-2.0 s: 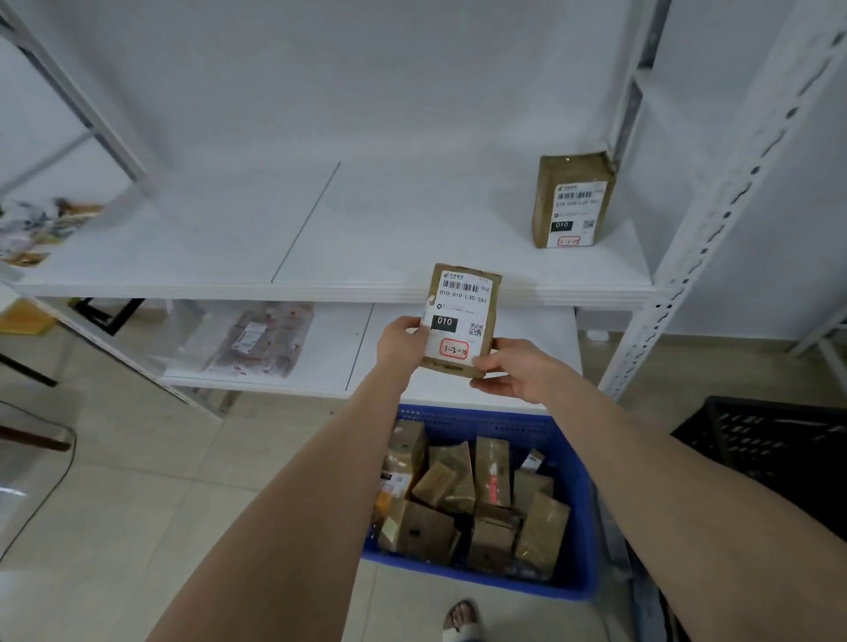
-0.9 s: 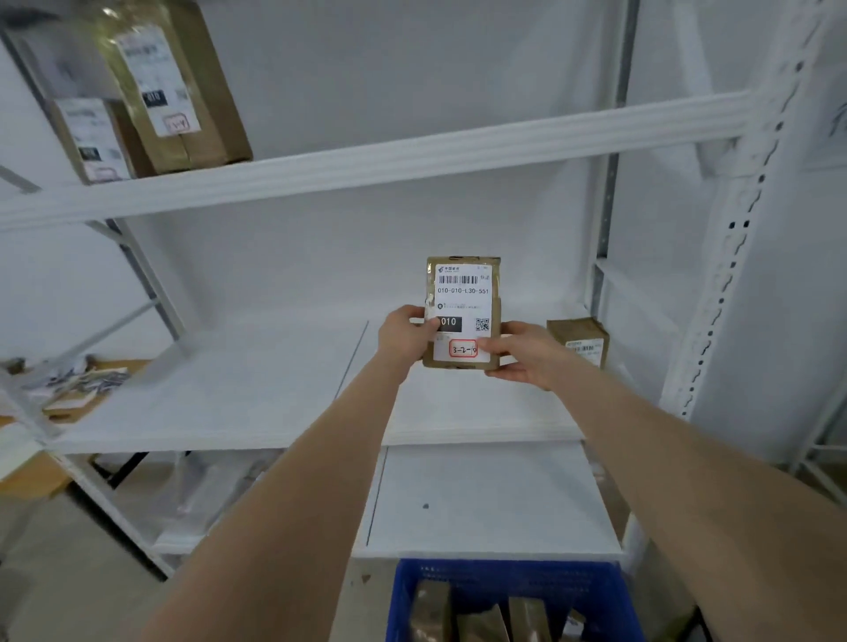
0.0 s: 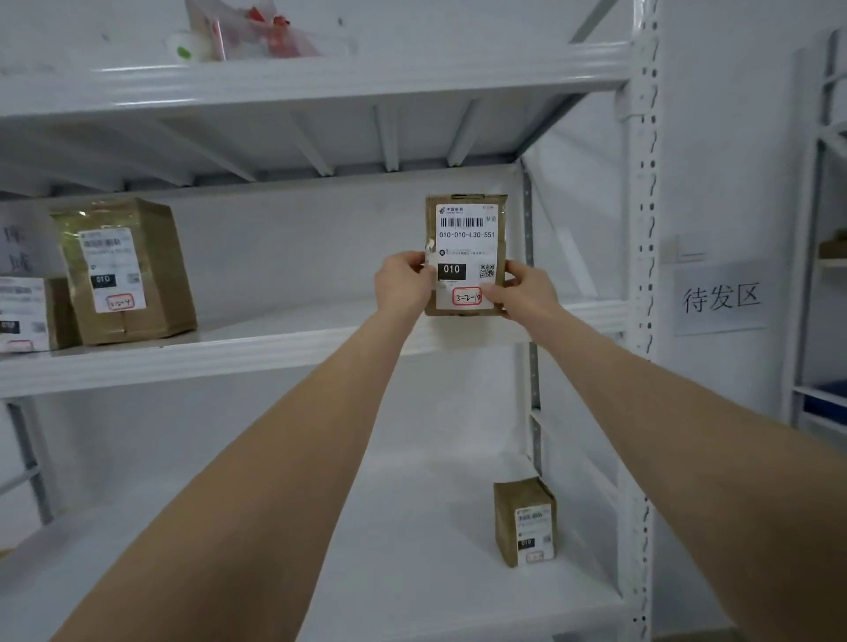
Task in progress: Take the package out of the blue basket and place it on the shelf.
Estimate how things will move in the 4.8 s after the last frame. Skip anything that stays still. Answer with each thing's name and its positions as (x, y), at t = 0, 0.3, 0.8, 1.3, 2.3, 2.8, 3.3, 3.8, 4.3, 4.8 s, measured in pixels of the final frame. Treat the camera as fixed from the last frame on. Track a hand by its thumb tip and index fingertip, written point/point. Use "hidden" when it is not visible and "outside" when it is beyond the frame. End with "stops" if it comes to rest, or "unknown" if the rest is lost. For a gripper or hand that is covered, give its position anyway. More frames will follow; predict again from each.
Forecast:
small taped brown parcel with white label: (466, 255) (530, 241) (556, 255) (555, 255) (540, 257) (532, 258) (532, 257) (536, 255) (542, 257) hidden
left hand: (426, 270)/(433, 260) (491, 260)/(498, 252) (529, 279)/(523, 262) (535, 254)/(522, 190) (516, 258)/(518, 207) (506, 258)/(510, 212) (504, 251)/(509, 210) (495, 251)/(498, 212) (436, 321)/(434, 293) (405, 568)/(406, 527)
right hand: (480, 288)/(485, 267) (539, 264)/(537, 249) (554, 286)/(566, 266) (556, 287)/(567, 273) (539, 283)/(549, 231) (530, 282)/(538, 237) (530, 281)/(539, 235) (522, 277)/(541, 233) (475, 325)/(469, 291) (468, 573)/(456, 535)

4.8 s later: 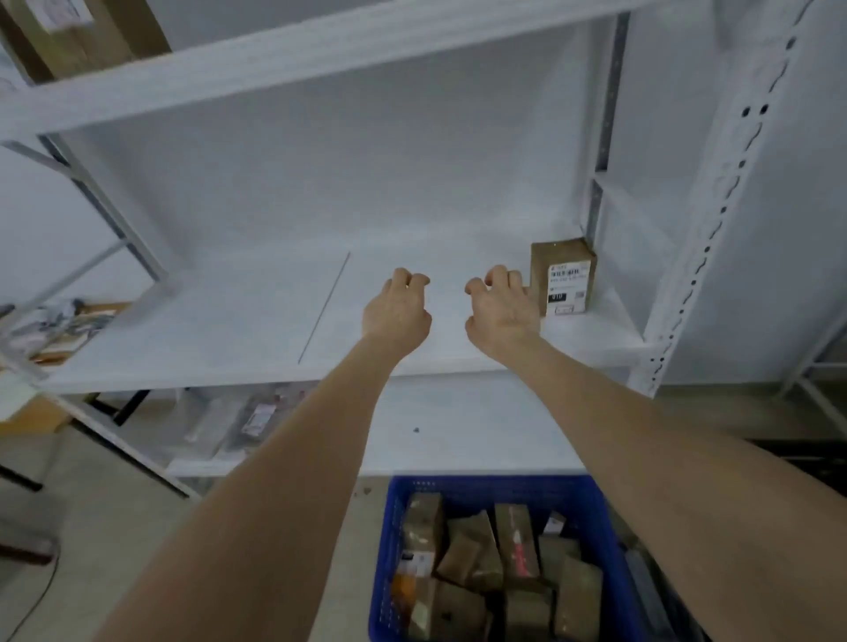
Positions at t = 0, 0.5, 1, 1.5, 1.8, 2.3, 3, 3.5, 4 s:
tall brown cardboard box with white label: (578, 600) (578, 600) (578, 600) (575, 602) (552, 547) (481, 466) (440, 347) (429, 316) (427, 297)
left hand: (417, 306)/(420, 273) (462, 504)/(457, 487) (512, 562)/(511, 550) (528, 583)/(528, 572) (508, 549)/(503, 537) (448, 448)/(439, 454) (409, 345)/(391, 368) (396, 307)/(390, 321) (422, 287)/(404, 299)
right hand: (479, 312)/(471, 282) (507, 502)/(510, 472) (519, 566)/(547, 549) (550, 583)/(594, 569) (532, 541)/(566, 517) (482, 464)/(503, 442) (451, 343)/(482, 333) (472, 283)/(470, 313) (454, 303)/(461, 318)

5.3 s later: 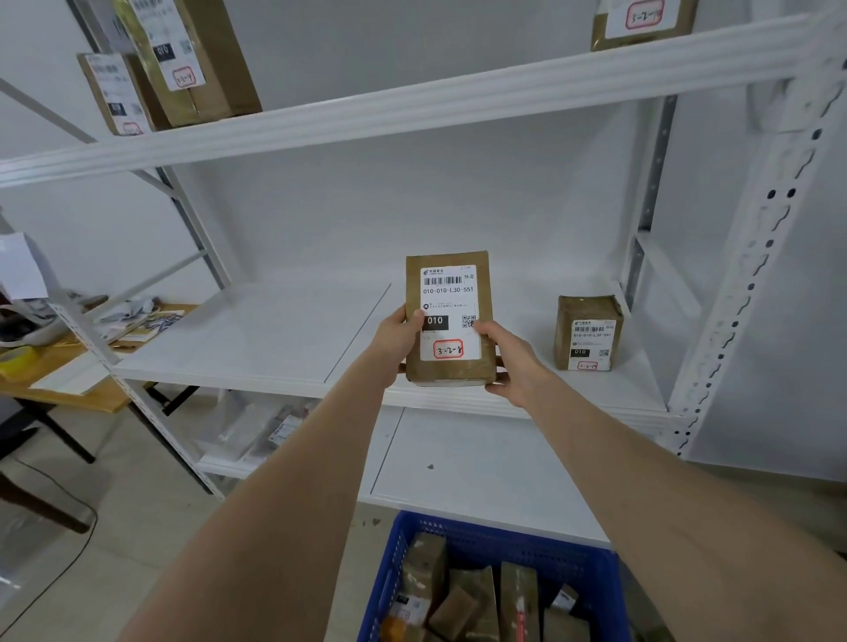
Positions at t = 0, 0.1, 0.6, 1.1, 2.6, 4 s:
tall brown cardboard box with white label: (450, 318) (449, 316) (417, 294) (348, 262) outside outside
left hand: (421, 309)/(428, 305) (419, 308)/(423, 305) (379, 291)/(387, 286) (292, 258)/(312, 251) outside outside
right hand: (472, 326)/(476, 339) (472, 323)/(474, 337) (439, 302)/(445, 309) (363, 273)/(372, 270) outside (432, 34)/outside

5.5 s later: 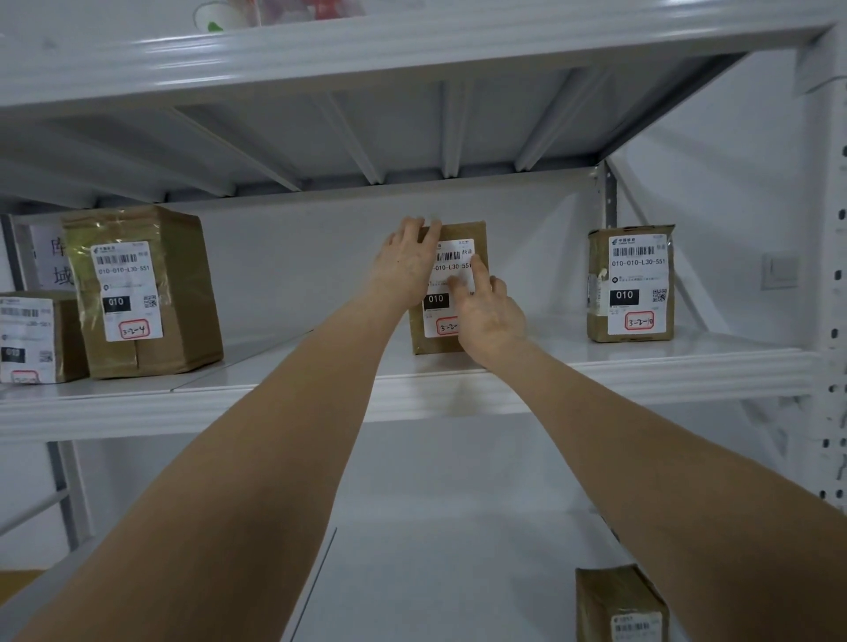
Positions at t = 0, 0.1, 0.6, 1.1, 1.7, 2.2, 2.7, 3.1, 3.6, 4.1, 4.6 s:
left hand: (426, 280)/(433, 212) (423, 284)/(429, 217) (401, 352)/(405, 315) outside outside outside outside outside outside outside outside
right hand: (462, 323)/(454, 272) (461, 321)/(455, 273) (458, 374)/(449, 326) outside outside outside outside outside outside outside outside

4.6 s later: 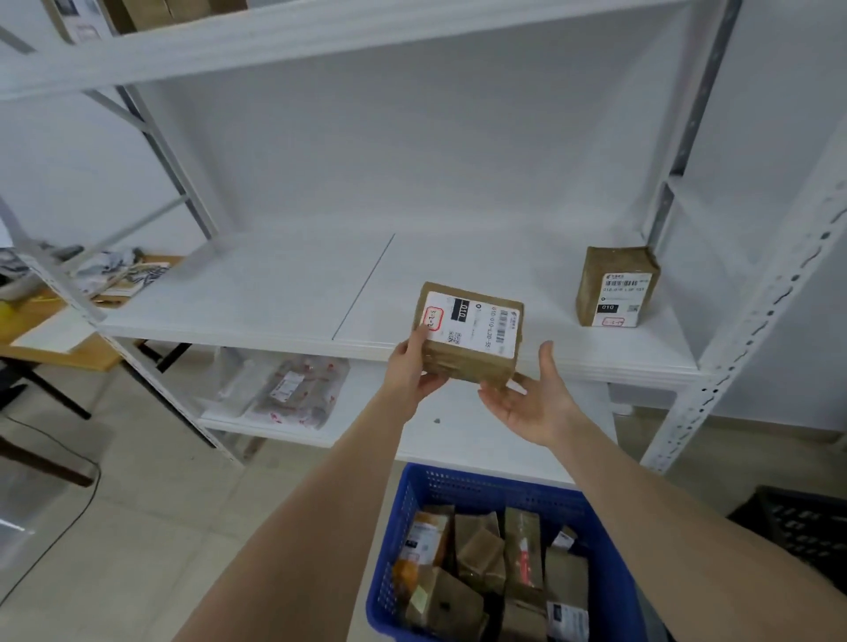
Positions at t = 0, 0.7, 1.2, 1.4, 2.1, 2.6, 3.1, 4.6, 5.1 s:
squat brown cardboard box with white label: (468, 332) (469, 336) (467, 306) (467, 289) (356, 177) (70, 32) outside outside outside
left hand: (429, 328)/(433, 342) (447, 317)/(446, 336) (439, 285)/(440, 296) (437, 270)/(440, 276) (305, 165)/(309, 134) outside outside outside outside
right hand: (536, 338)/(499, 371) (484, 346)/(483, 346) (485, 325)/(488, 318) (483, 311)/(489, 306) (370, 204)/(401, 199) (88, 67)/(144, 61) outside outside outside

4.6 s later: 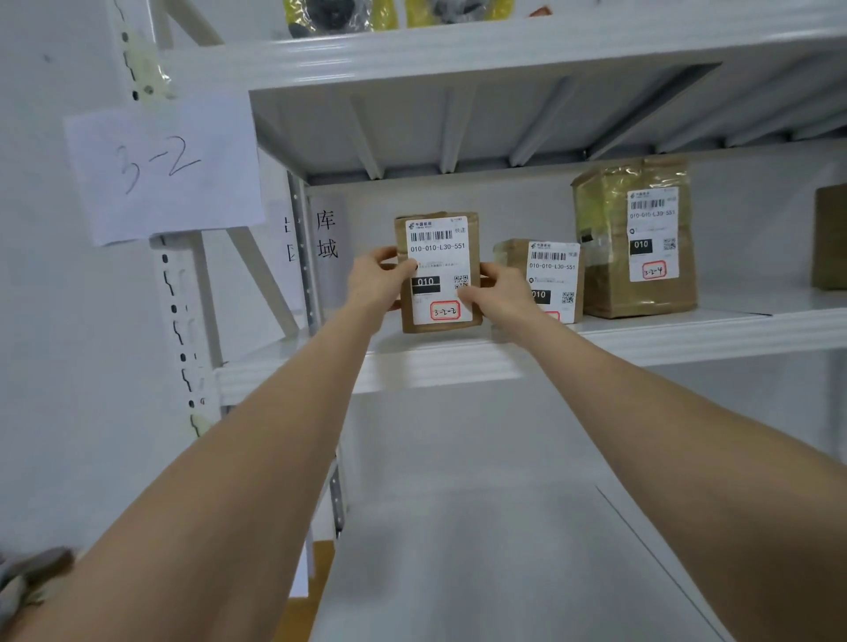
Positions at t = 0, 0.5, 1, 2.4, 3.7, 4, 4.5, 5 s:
squat brown cardboard box with white label: (438, 271) (453, 284) (452, 285) (451, 285) (452, 299) hidden hidden hidden
left hand: (411, 263)/(400, 252) (427, 278)/(410, 263) (433, 281)/(426, 209) (426, 280)/(430, 237) (682, 530)/(704, 506) outside outside outside
right hand: (463, 296)/(460, 277) (477, 306)/(487, 278) (467, 295)/(465, 209) (480, 285)/(465, 232) (745, 554)/(739, 529) outside outside outside

